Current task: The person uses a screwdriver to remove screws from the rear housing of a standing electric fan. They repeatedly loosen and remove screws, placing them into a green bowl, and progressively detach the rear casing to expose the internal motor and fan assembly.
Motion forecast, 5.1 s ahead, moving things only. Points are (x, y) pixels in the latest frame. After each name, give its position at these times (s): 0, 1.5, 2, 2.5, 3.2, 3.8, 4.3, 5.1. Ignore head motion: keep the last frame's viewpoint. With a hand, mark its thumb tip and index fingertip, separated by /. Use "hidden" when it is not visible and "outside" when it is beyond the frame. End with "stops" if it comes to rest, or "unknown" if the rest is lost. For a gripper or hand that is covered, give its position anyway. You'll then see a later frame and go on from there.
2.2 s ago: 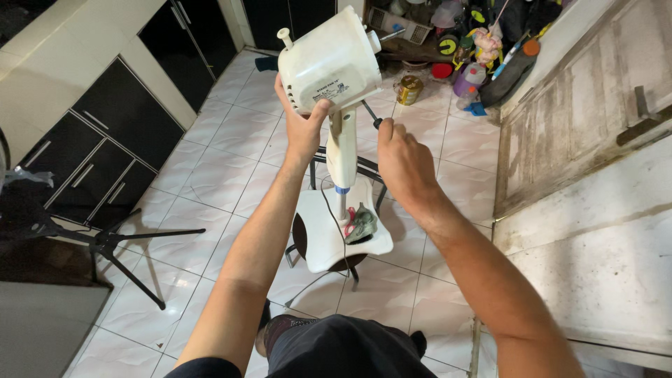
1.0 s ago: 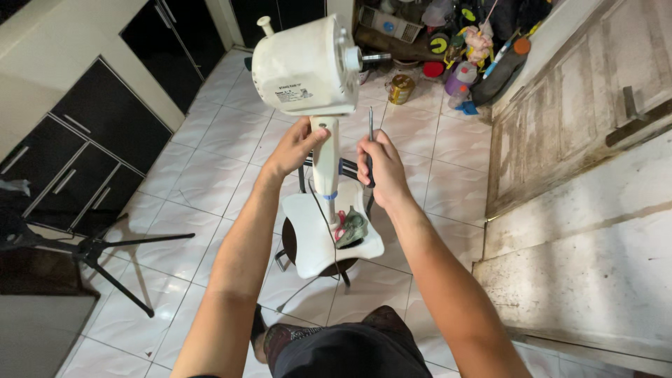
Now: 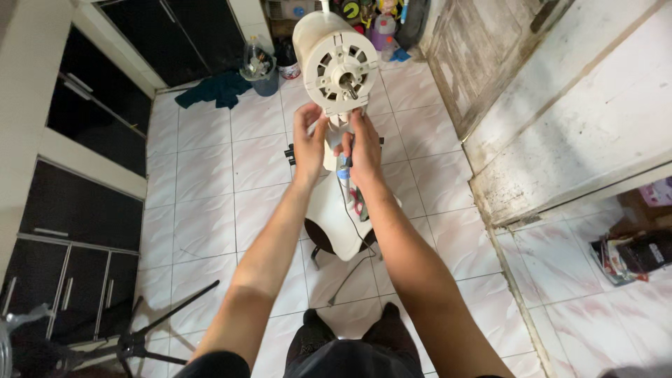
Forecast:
black-handled screwdriver: (351, 152) outside outside outside outside outside outside outside
white standing fan without blades: (339, 126) (354, 172) stops
small metal screw: hidden hidden hidden hidden outside outside outside (334, 333)
left hand: (324, 118)/(315, 106) (490, 347)/(498, 341) outside outside outside outside outside (330, 345)/(330, 323)
right hand: (357, 114)/(345, 107) outside outside outside outside outside outside outside/(505, 374)

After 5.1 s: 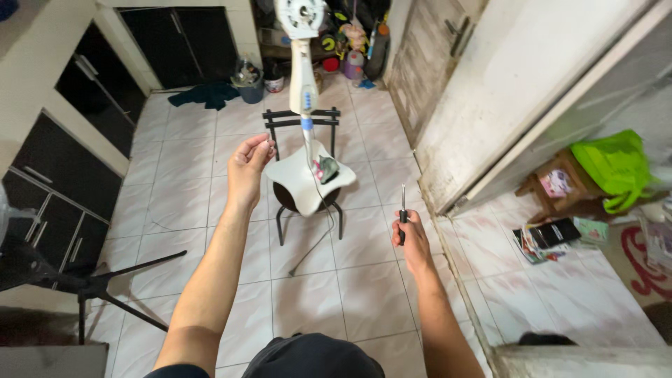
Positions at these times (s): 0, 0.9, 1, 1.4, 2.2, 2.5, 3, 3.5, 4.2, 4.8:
black-handled screwdriver: (403, 215) (358, 43) (347, 17) outside outside outside outside outside stops
white standing fan without blades: (302, 76) (302, 76) (302, 76) (295, 67) (305, 68) (305, 67) (294, 67) stops
small metal screw: (269, 141) (278, 37) (279, 24) (283, 5) (284, 7) (285, 7) (280, 6) (279, 4) (296, 3) outside
left hand: (265, 144)/(267, 137) (277, 40)/(279, 39) (280, 26)/(282, 25) (282, 7)/(284, 6) (286, 9)/(287, 7) (284, 9)/(286, 5) (279, 7)/(281, 4) (277, 5)/(279, 4) (297, 7)/(292, 5) outside/(285, 1)
right hand: (401, 222)/(397, 215) (350, 48)/(348, 50) (340, 18)/(335, 15) outside outside outside outside outside outside outside

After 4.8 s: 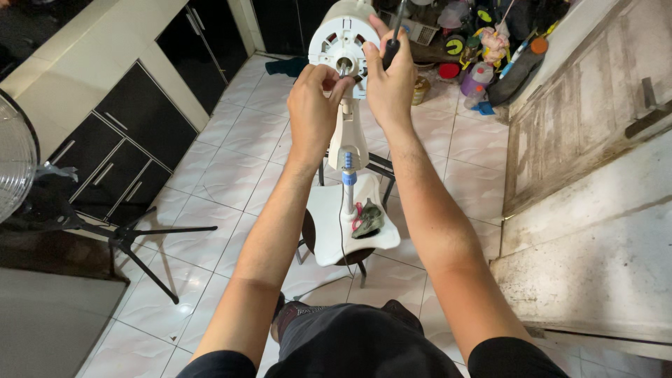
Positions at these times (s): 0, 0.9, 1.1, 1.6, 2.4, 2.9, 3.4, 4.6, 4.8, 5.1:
black-handled screwdriver: (393, 45) (397, 45) (403, 56) (378, 113) (387, 46) (392, 16) (418, 92) (373, 85) (373, 89) (378, 91)
white standing fan without blades: (348, 120) (347, 118) (347, 118) (346, 112) (347, 118) (352, 105) (353, 112) stops
small metal screw: (348, 78) (343, 80) (344, 78) (347, 71) (340, 79) (352, 67) (356, 76) (359, 71) stops
left hand: (352, 81)/(335, 80) (340, 82)/(316, 53) (343, 80)/(320, 50) (348, 73)/(323, 47) (338, 78)/(307, 55) (347, 70)/(312, 47) (352, 82)/(314, 54) (352, 85)/(313, 59) stops
right hand: (369, 45)/(385, 53) (371, 44)/(387, 51) (386, 56)/(396, 58) (383, 134)/(385, 112) (375, 49)/(375, 16) (381, 19)/outside (413, 94)/(418, 88) (385, 112)/(384, 89) (379, 121)/(380, 104) (379, 121)/(393, 107)

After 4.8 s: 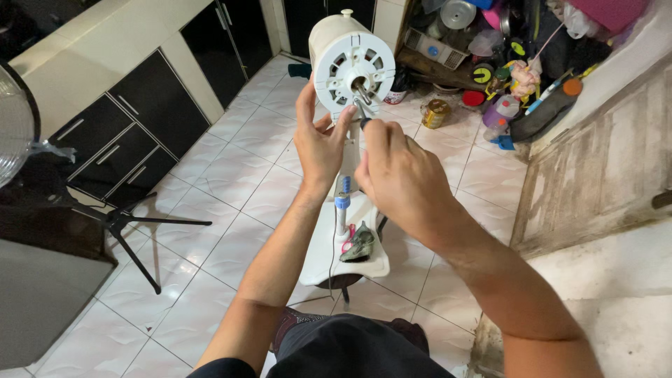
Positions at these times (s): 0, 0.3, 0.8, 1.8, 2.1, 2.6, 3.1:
right hand: (368, 155)/(370, 138) (368, 155)/(383, 144) (368, 147)/(391, 135) (355, 152)/(377, 149) (365, 152)/(377, 127) (360, 157)/(363, 116) (363, 150)/(387, 147)

